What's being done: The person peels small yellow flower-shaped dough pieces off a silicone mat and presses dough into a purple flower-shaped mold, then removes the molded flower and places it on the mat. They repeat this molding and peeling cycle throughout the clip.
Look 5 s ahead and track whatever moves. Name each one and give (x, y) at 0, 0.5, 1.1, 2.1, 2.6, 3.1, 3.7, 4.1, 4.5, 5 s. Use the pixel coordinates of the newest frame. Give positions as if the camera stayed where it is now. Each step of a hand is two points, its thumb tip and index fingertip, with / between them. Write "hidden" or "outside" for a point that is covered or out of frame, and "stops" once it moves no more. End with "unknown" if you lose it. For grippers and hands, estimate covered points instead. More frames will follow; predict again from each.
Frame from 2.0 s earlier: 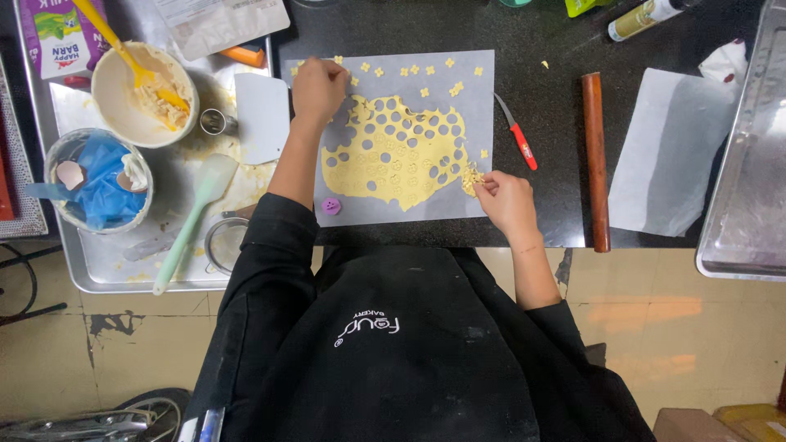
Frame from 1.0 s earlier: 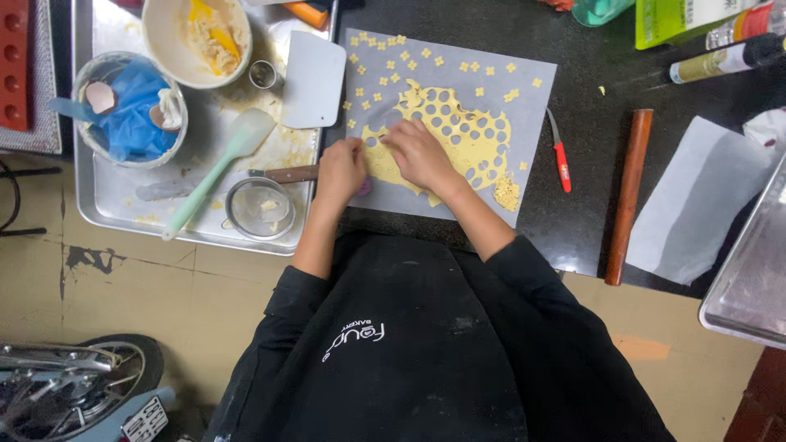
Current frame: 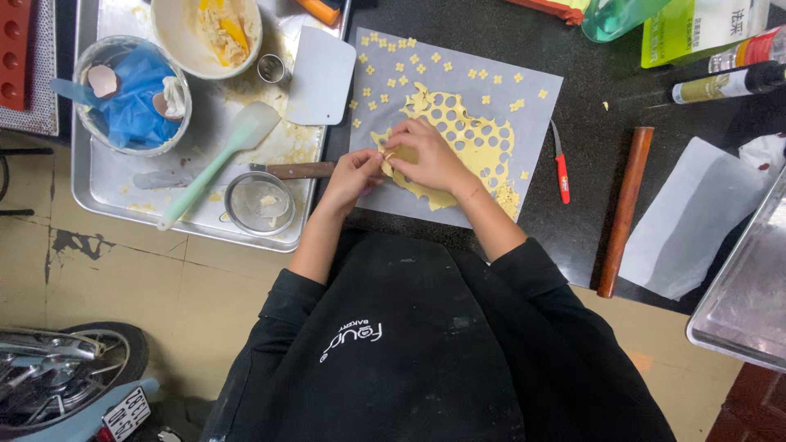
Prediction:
yellow perforated dough sheet: (450, 147) (445, 147) (466, 145) stops
small yellow dough flower: (387, 153) (408, 153) (471, 164) (500, 171) (502, 176) (481, 162) (485, 174) (477, 164) (483, 170) (473, 162)
left hand: (381, 154)/(386, 162) (375, 155)/(370, 150) (465, 164)/(465, 164) (489, 164)/(495, 177) (491, 164)/(494, 173) (476, 155)/(481, 164) (474, 170)/(480, 171) (468, 164)/(475, 162) (475, 169)/(481, 167) (463, 163)/(469, 163)
right hand: (393, 162)/(393, 151) (406, 156)/(410, 156) (476, 169)/(475, 169) (511, 185)/(513, 176) (517, 194)/(519, 184) (522, 194)/(529, 190) (492, 186)/(499, 183) (491, 187)/(495, 175) (487, 180)/(486, 171) (489, 181)/(488, 177)

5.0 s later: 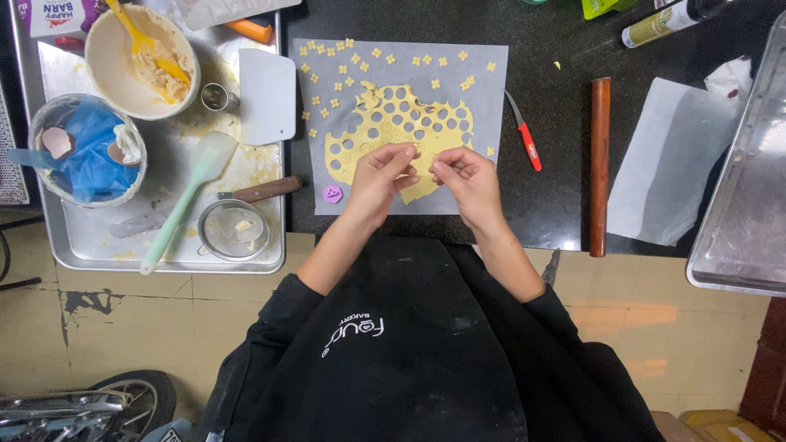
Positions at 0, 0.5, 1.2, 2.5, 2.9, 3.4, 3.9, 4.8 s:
small yellow dough flower: (416, 150) (335, 75) hidden (325, 70) stops
small yellow dough flower: hidden hidden hidden hidden (337, 154) (359, 151) (356, 154) (399, 162)
left hand: (407, 153)/(414, 151) (332, 77)/(334, 77) (323, 67)/(325, 61) (345, 164)/(342, 163) (336, 156)/(347, 161) (334, 156)/(343, 159) (339, 155)/(349, 158) (394, 168)/(395, 166)
right hand: (437, 166)/(437, 162) (477, 186)/(481, 183) (473, 166)/(474, 162) (345, 148)/(332, 135) (350, 160)/(344, 152) (358, 154)/(361, 151) (358, 158)/(361, 155) (413, 159)/(409, 160)

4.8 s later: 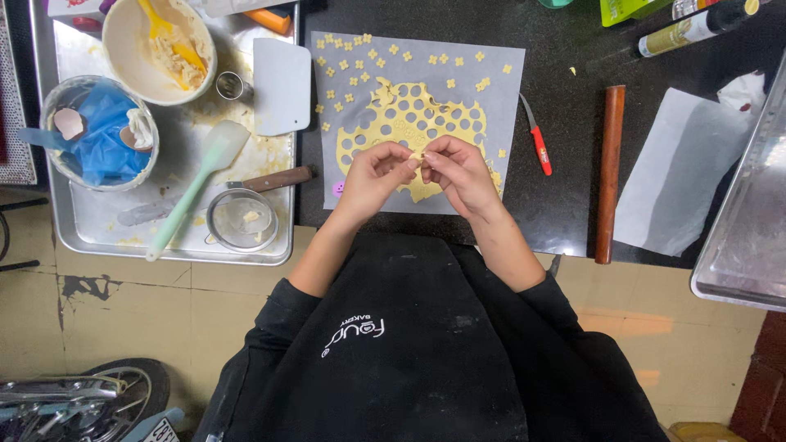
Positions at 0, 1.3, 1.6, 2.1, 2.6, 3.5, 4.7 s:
small yellow dough flower: (418, 157) (417, 165) (431, 158) (460, 149) (457, 113) (401, 54) (419, 64)
left hand: (413, 164)/(414, 161) (410, 159)/(412, 165) (409, 155)/(411, 162) (401, 159)/(403, 161) (369, 160)/(371, 164) (359, 172)/(362, 167) (419, 161)/(421, 153)
right hand: (432, 155)/(428, 156) (423, 169)/(425, 165) (440, 157)/(436, 155) (465, 150)/(462, 150) (456, 118)/(456, 116) (402, 58)/(408, 53) (464, 147)/(464, 140)

